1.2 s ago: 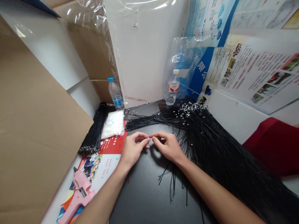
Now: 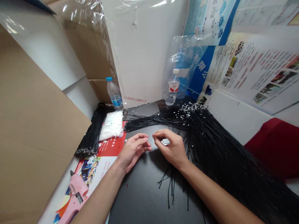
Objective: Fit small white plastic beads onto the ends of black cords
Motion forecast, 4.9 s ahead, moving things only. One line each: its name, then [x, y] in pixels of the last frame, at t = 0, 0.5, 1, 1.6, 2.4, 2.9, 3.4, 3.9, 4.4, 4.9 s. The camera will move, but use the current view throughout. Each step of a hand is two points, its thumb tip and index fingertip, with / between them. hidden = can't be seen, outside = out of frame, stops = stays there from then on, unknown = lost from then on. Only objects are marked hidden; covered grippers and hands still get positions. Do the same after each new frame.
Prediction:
right hand: [156, 137]/[153, 139] [155, 138]/[153, 140] [154, 140]/[154, 144] [151, 142]/[148, 141] [153, 141]/[149, 143] stops

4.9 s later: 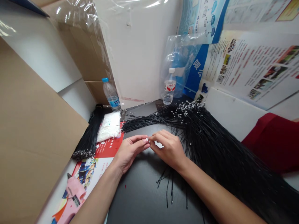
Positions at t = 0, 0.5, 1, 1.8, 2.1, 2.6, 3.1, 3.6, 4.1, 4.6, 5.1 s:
left hand: [150, 140]/[148, 138] [150, 140]/[149, 138] [149, 140]/[145, 138] [149, 141]/[144, 138] [149, 142]/[143, 140] [147, 140]/[141, 139] [148, 141]/[145, 141] [148, 141]/[147, 139] stops

